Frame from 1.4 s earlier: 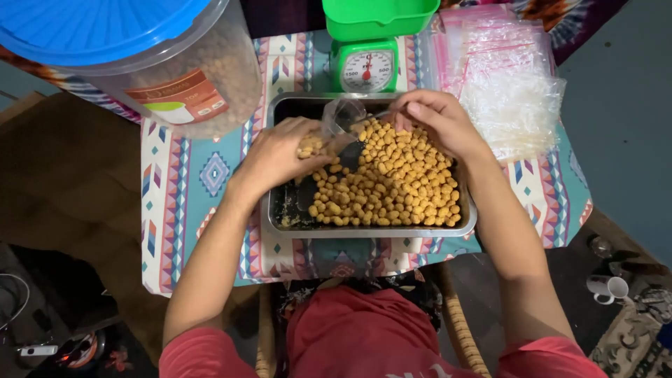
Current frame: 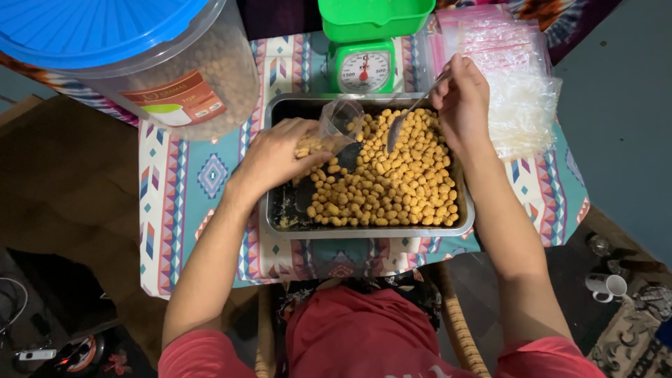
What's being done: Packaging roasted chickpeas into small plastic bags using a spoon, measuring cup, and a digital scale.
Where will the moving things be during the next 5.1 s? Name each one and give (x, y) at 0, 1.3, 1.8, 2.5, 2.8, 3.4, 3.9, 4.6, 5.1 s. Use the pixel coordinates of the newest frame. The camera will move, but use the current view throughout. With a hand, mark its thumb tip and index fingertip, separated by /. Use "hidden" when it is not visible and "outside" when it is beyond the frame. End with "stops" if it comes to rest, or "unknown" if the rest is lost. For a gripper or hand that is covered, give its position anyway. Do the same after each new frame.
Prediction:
metal spoon: (414, 106) (374, 127) (377, 135) (384, 137) (372, 128) (379, 142) (396, 113) (406, 108) (377, 114)
left hand: (331, 157)/(317, 132) (330, 158)/(319, 130) (328, 156)/(319, 130) (329, 156)/(319, 129) (327, 155)/(317, 132) (326, 151)/(318, 129) (326, 151)/(319, 132) (324, 151)/(317, 129) (341, 162)/(347, 129)
right hand: (453, 58)/(448, 75) (408, 89)/(391, 103) (412, 88)/(399, 105) (419, 85)/(402, 102) (406, 89)/(393, 104) (411, 87)/(396, 105) (452, 70)/(429, 84) (459, 57)/(437, 74) (399, 108)/(391, 109)

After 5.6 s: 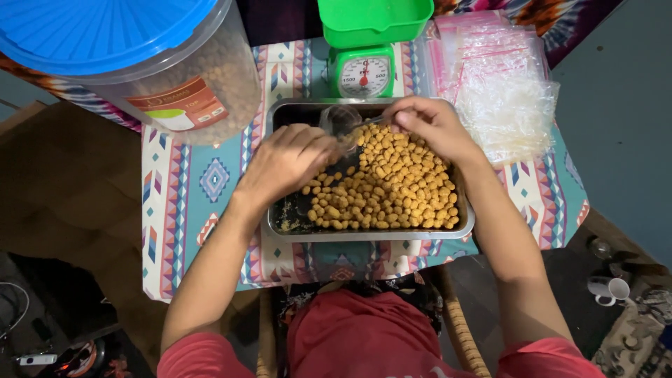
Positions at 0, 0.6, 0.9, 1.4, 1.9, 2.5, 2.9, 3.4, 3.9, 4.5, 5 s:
metal spoon: (370, 122) (397, 71) (395, 82) (381, 107) (364, 141) (383, 128) (364, 144) (368, 138) (378, 139) (385, 126) (385, 130)
small clear plastic bag of chickpeas: (334, 131) (288, 118) (290, 128) (302, 130) (320, 126) (327, 132) stops
left hand: (325, 153)/(328, 141) (257, 115)/(260, 108) (269, 115)/(268, 112) (311, 133)/(287, 125) (326, 148)/(318, 142) (333, 152)/(331, 147) (329, 149)/(330, 144) (330, 149)/(329, 145) (330, 149)/(330, 145) (333, 161)/(330, 155) (330, 151)/(329, 148)
right hand: (395, 114)/(386, 111) (459, 68)/(444, 67) (451, 72)/(436, 70) (424, 79)/(407, 87) (392, 104)/(382, 119) (418, 82)/(402, 97) (396, 102)/(386, 118) (397, 98)/(385, 114) (412, 90)/(398, 105) (435, 77)/(420, 94) (420, 78)/(406, 94)

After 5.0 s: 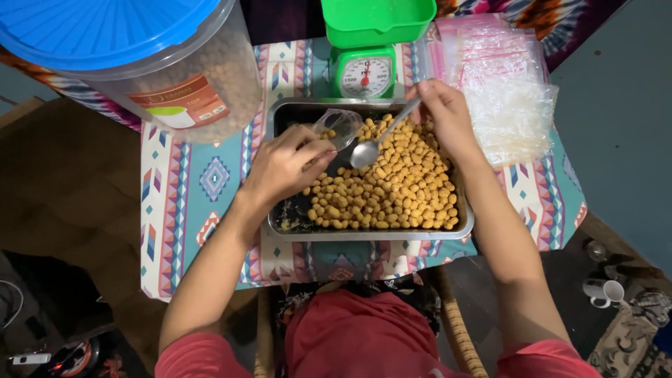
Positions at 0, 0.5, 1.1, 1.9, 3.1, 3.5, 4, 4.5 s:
metal spoon: (386, 131) (369, 142) (394, 125) (371, 128) (366, 138) (380, 139) (393, 126) (441, 99)
right hand: (422, 80)/(407, 96) (401, 102)/(388, 115) (448, 81)/(426, 96) (405, 96)/(391, 104) (397, 103)/(386, 115) (415, 89)/(400, 103) (440, 79)/(426, 94) (500, 54)/(472, 69)

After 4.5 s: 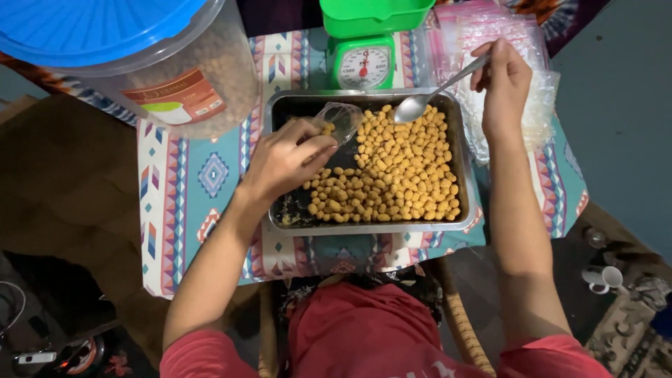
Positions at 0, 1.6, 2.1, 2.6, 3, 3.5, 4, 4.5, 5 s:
metal spoon: (441, 88) (441, 99) (441, 99) (441, 99) (441, 99) (439, 100) (434, 98) (376, 107) (378, 118)

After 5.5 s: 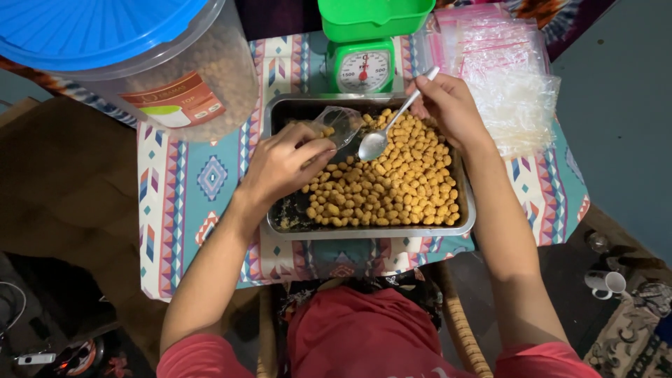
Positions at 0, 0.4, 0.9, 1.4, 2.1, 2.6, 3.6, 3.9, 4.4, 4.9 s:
metal spoon: (397, 116) (390, 110) (385, 102) (380, 128) (396, 119) (389, 114) (376, 134) (382, 122) (393, 121) (390, 112)
right hand: (420, 76)/(409, 93) (438, 79)/(419, 90) (415, 75)/(405, 90) (399, 94)/(397, 117) (422, 76)/(409, 91) (446, 75)/(423, 88) (390, 105)/(386, 122) (405, 85)/(396, 102) (418, 78)/(411, 97) (444, 79)/(423, 91)

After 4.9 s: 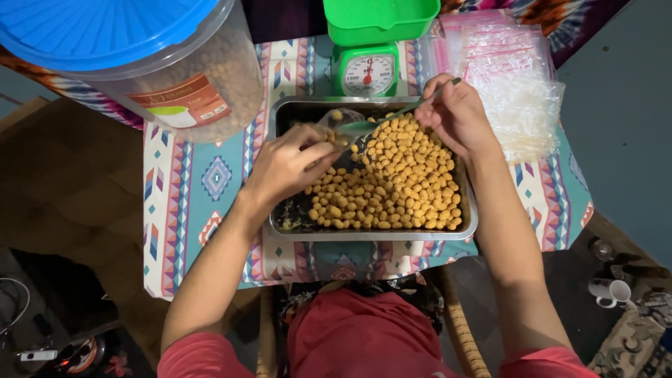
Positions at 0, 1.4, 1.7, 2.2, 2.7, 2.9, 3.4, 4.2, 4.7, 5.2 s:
metal spoon: (393, 116) (365, 165) (325, 215) (346, 198) (342, 202) (354, 169) (379, 100) (399, 113) (373, 106) (379, 124)
small clear plastic bag of chickpeas: (333, 132) (314, 129) (314, 130) (304, 129) (302, 130) (295, 135) (305, 132) (324, 130) (310, 135) (310, 134)
left hand: (337, 151)/(334, 150) (315, 137)/(316, 134) (317, 132)/(317, 134) (306, 128)/(305, 126) (301, 123)/(302, 124) (292, 118)/(293, 119) (301, 122)/(305, 123) (331, 143)/(320, 144) (308, 134)/(302, 138) (308, 132)/(308, 132)
right hand: (446, 84)/(426, 95) (398, 156)/(383, 158) (347, 231)/(329, 227) (370, 233)/(362, 225) (358, 240)/(351, 235) (384, 210)/(387, 212) (414, 75)/(399, 81) (437, 70)/(418, 83) (404, 95)/(392, 104) (416, 91)/(404, 100)

